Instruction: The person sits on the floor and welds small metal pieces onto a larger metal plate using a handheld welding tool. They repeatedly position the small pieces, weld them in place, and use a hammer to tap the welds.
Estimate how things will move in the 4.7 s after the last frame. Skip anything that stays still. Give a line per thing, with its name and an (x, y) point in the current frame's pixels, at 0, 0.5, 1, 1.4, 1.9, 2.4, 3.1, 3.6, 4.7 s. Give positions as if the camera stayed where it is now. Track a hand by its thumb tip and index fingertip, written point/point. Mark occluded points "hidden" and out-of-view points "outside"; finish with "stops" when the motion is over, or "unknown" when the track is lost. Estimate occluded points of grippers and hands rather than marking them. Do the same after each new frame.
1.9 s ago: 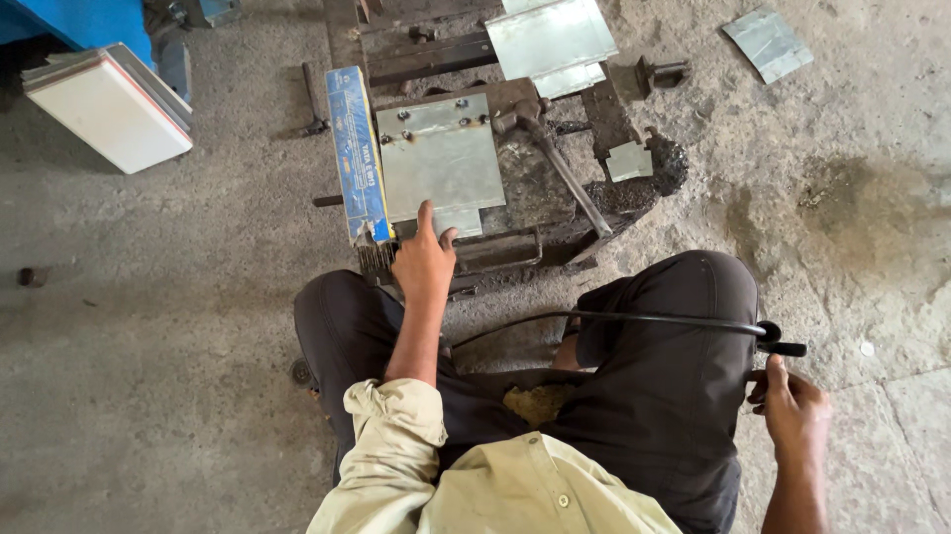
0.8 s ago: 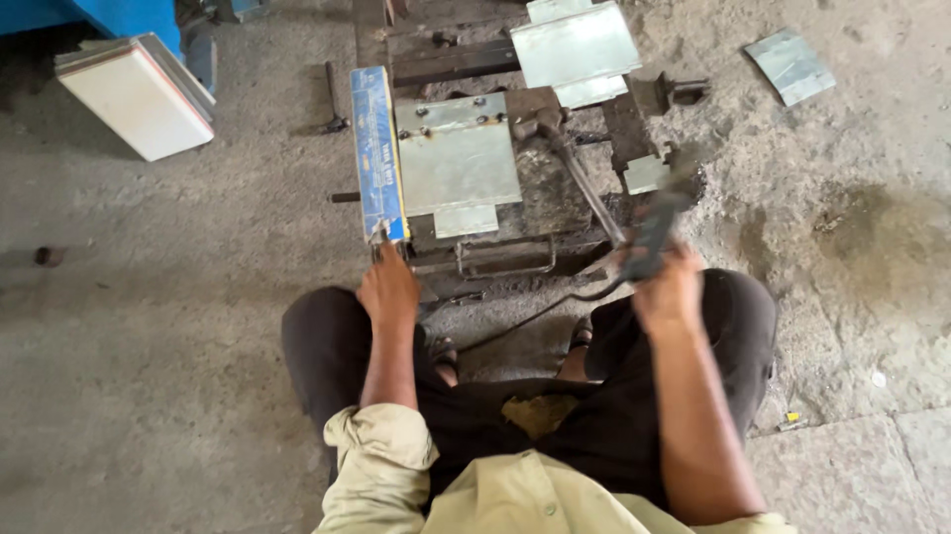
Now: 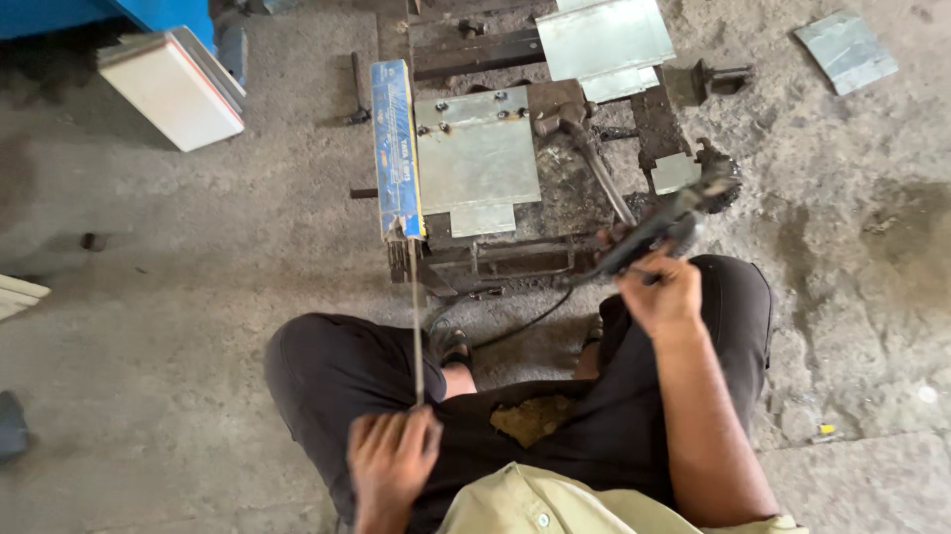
black welding electrode holder: (664, 225) (733, 219) (694, 209) (670, 209) (678, 234) (656, 242) (654, 240) (696, 272) (797, 328)
thin welding rod: (416, 323) (424, 330) (575, 306) (545, 293) (548, 204) (540, 204) (542, 191) (618, 174) (791, 217)
left hand: (430, 412)/(422, 413) (381, 253)/(390, 252) (592, 285)/(596, 263) (591, 229)/(597, 211) (547, 215)/(572, 192) (555, 213)/(576, 187) (563, 190)/(566, 161) (560, 179)/(554, 141) (423, 120)/(411, 100)
right hand: (639, 259)/(638, 222) (711, 226)/(720, 218) (659, 229)/(694, 228) (658, 230)/(692, 214) (651, 251)/(655, 245) (630, 258)/(634, 250) (623, 249)/(631, 252) (676, 295)/(696, 259) (728, 324)/(838, 325)

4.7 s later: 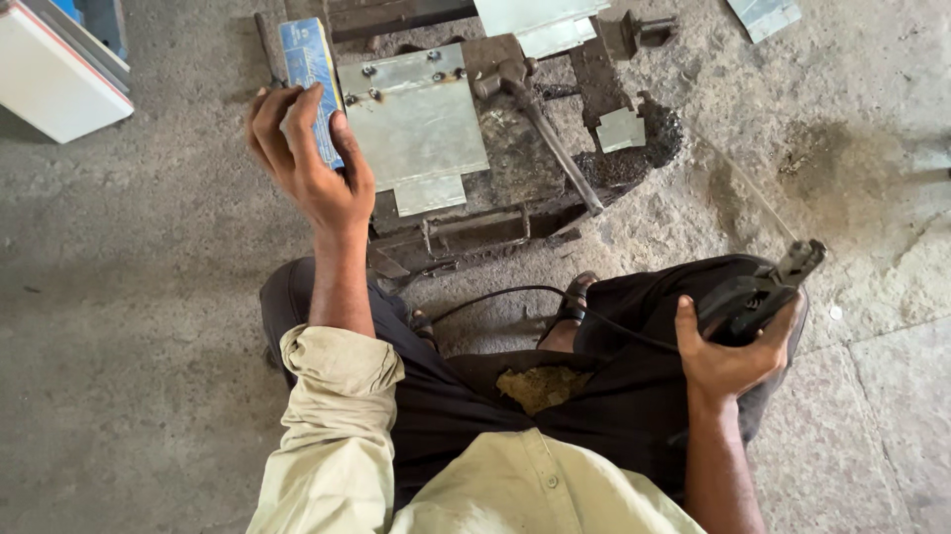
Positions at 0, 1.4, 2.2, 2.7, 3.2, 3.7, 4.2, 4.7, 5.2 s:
black welding electrode holder: (758, 298) (777, 284) (834, 300) (782, 347) (792, 347) stops
thin welding rod: (743, 184) (749, 170) hidden hidden (799, 227) stops
ball-peen hammer: (550, 138) (550, 138) (550, 138) (550, 138) (550, 138) (551, 210) (521, 231) (497, 226) (499, 224)
left hand: (337, 114)/(316, 91) (352, 124)/(341, 106) (356, 119)/(347, 103) (449, 206)/(435, 195) (450, 216)/(434, 205) (445, 218)/(424, 211) (437, 207)/(435, 197) (436, 205)/(434, 195) (437, 214)/(436, 202)
right hand: (688, 294)/(790, 286) (701, 288)/(803, 276) (757, 298)/(841, 294) (810, 343)/(763, 333) (718, 224)/(714, 216) (575, 259)/(582, 229) (544, 289)/(559, 244) (513, 249)/(523, 223) (525, 251)/(533, 221)

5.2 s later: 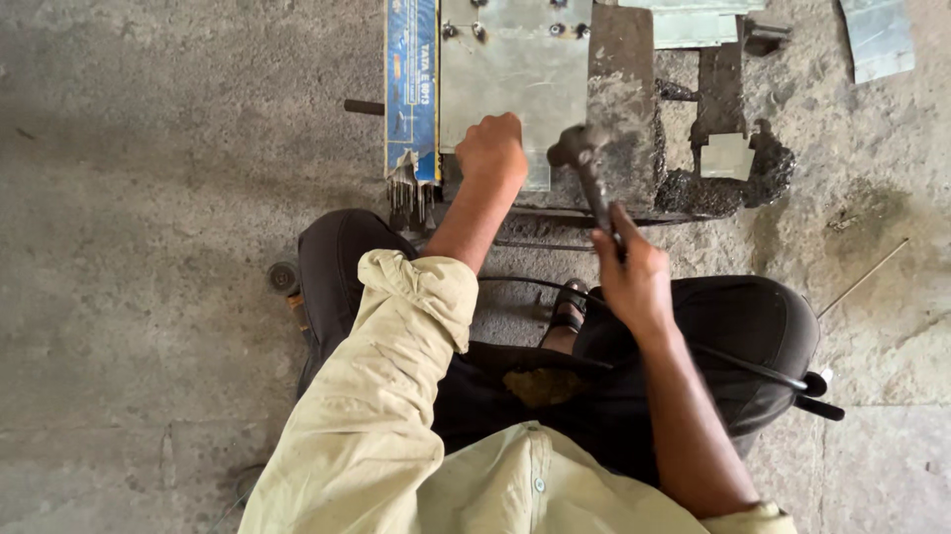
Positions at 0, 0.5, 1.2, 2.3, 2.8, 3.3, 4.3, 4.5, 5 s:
ball-peen hammer: (596, 200) (624, 198) (614, 223) (625, 200) (661, 184) (662, 165) stops
left hand: (507, 156)/(509, 141) (506, 145)/(509, 137) (503, 154)/(510, 144) (506, 148)/(510, 139) (505, 171)/(503, 149) (506, 160)/(509, 149) (510, 177)/(512, 138) stops
right hand: (603, 234)/(619, 203) (614, 247)/(630, 218) (604, 263)/(623, 235) (615, 221)/(632, 201) (644, 199)/(645, 182) (725, 206)/(702, 158) (582, 198)/(587, 181) stops

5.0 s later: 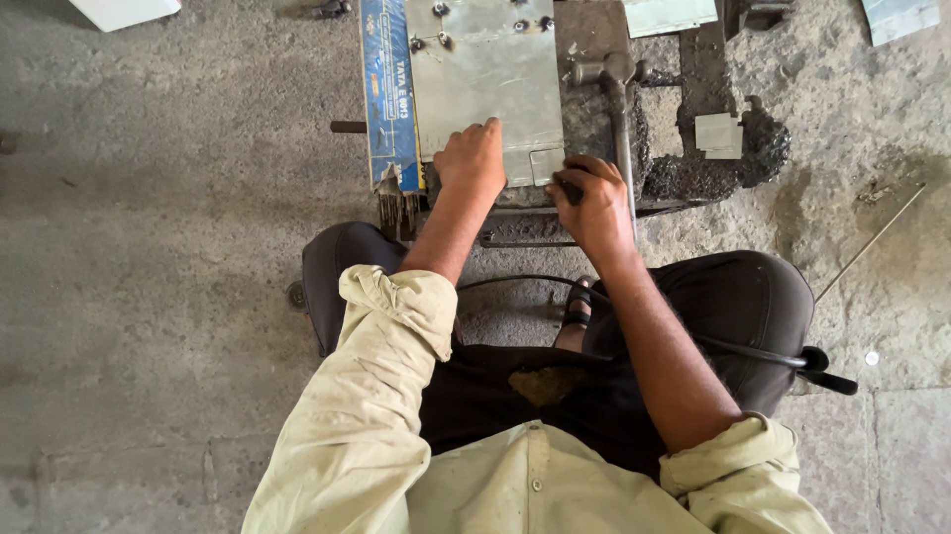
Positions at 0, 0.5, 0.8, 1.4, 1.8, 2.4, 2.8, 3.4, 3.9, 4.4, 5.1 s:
small square metal piece: (547, 166) (545, 167) (575, 152) (551, 171) (549, 171) (545, 169) (545, 168) (546, 172) (545, 171) (545, 170) (536, 165)
left hand: (487, 168)/(491, 136) (486, 162)/(487, 141) (487, 176)/(485, 144) (483, 171)/(484, 134) (483, 174)/(485, 140) (483, 175)/(485, 140) (485, 178)/(485, 143) (491, 183)/(486, 149) (490, 182)/(487, 147) (494, 191)/(503, 159) (500, 192)/(510, 181)
right hand: (555, 187)/(559, 175) (538, 190)/(555, 170) (578, 171)/(582, 149) (572, 172)/(571, 154) (551, 193)/(555, 171) (552, 188)/(556, 174) (544, 186)/(552, 173) (549, 193)/(555, 184) (548, 193)/(554, 182) (550, 191)/(555, 176) (548, 181)/(545, 169)

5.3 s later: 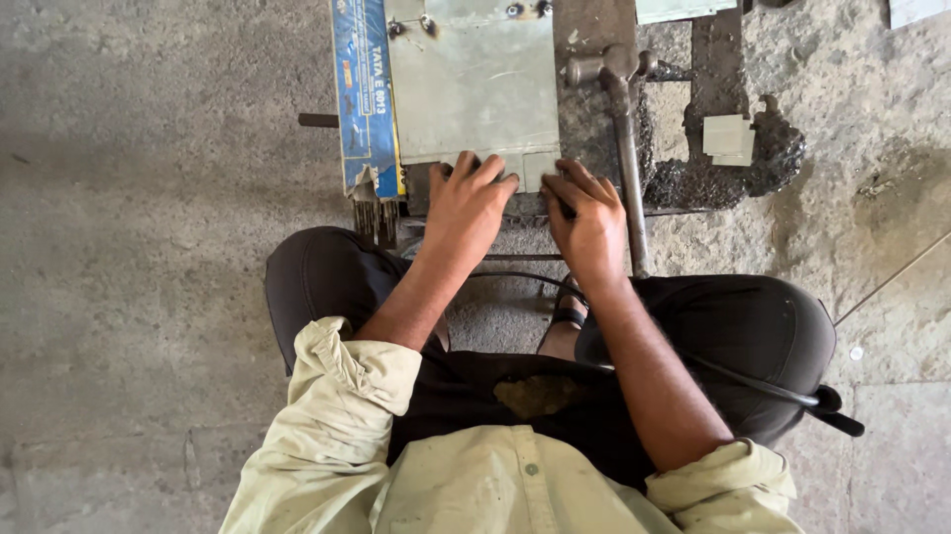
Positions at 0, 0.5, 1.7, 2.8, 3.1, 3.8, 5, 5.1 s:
small square metal piece: (541, 169) (549, 188) (539, 171) (539, 163) stops
left hand: (495, 198)/(507, 186) (489, 202)/(503, 178) (503, 219)/(508, 176) (499, 217)/(506, 181) (495, 217)/(506, 185) (480, 210)/(505, 170) (481, 208)/(519, 175) (483, 204)/(525, 176)
right hand: (550, 192)/(547, 175) (533, 193)/(570, 156) (540, 185)/(558, 155) (543, 181)/(549, 166) (534, 180)/(549, 166) (537, 178)/(544, 163) (547, 169)/(555, 161) (547, 169)/(552, 161)

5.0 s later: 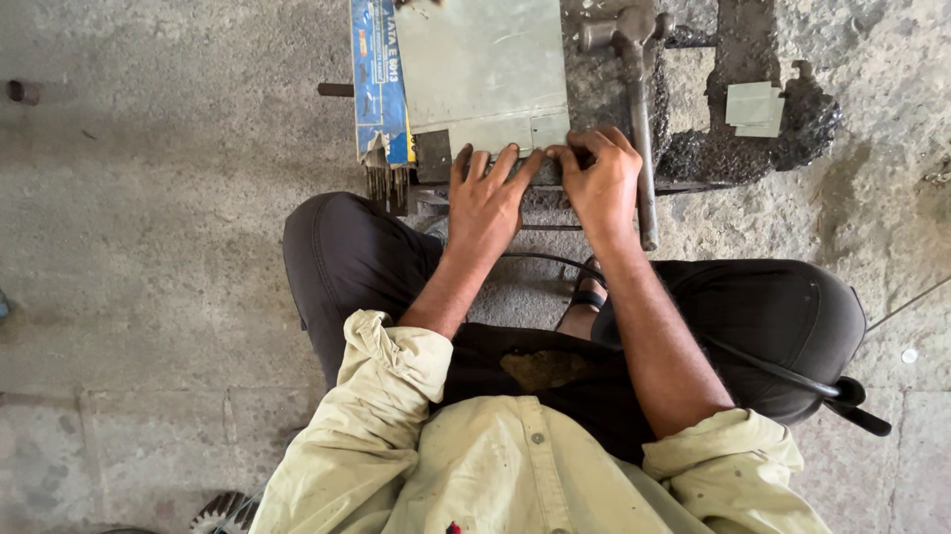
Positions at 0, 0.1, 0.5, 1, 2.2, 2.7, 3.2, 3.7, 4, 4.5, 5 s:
black welding electrode holder: (854, 405) (854, 405) (854, 405) (854, 405) outside (855, 343) (845, 345) (853, 333) (856, 339) (861, 343) (942, 367)
thin welding rod: (911, 301) (911, 301) (911, 301) (911, 301) hidden (871, 187) (891, 208) (863, 200) (869, 205) (877, 215) outside
left hand: (499, 187)/(536, 151) (501, 183)/(542, 153) (502, 184)/(541, 159) (506, 181)/(543, 149) (507, 156)/(534, 127) (508, 149)/(530, 119) (509, 146)/(539, 114) stops
right hand: (565, 146)/(574, 137) (565, 146)/(570, 138) (563, 146)/(569, 138) (583, 152)/(598, 118) outside/(950, 333) (754, 338)/(924, 363) (747, 331)/(895, 357) (757, 334)/(907, 364) (758, 334)/(911, 365) (763, 339)/(921, 367) (857, 353)/outside

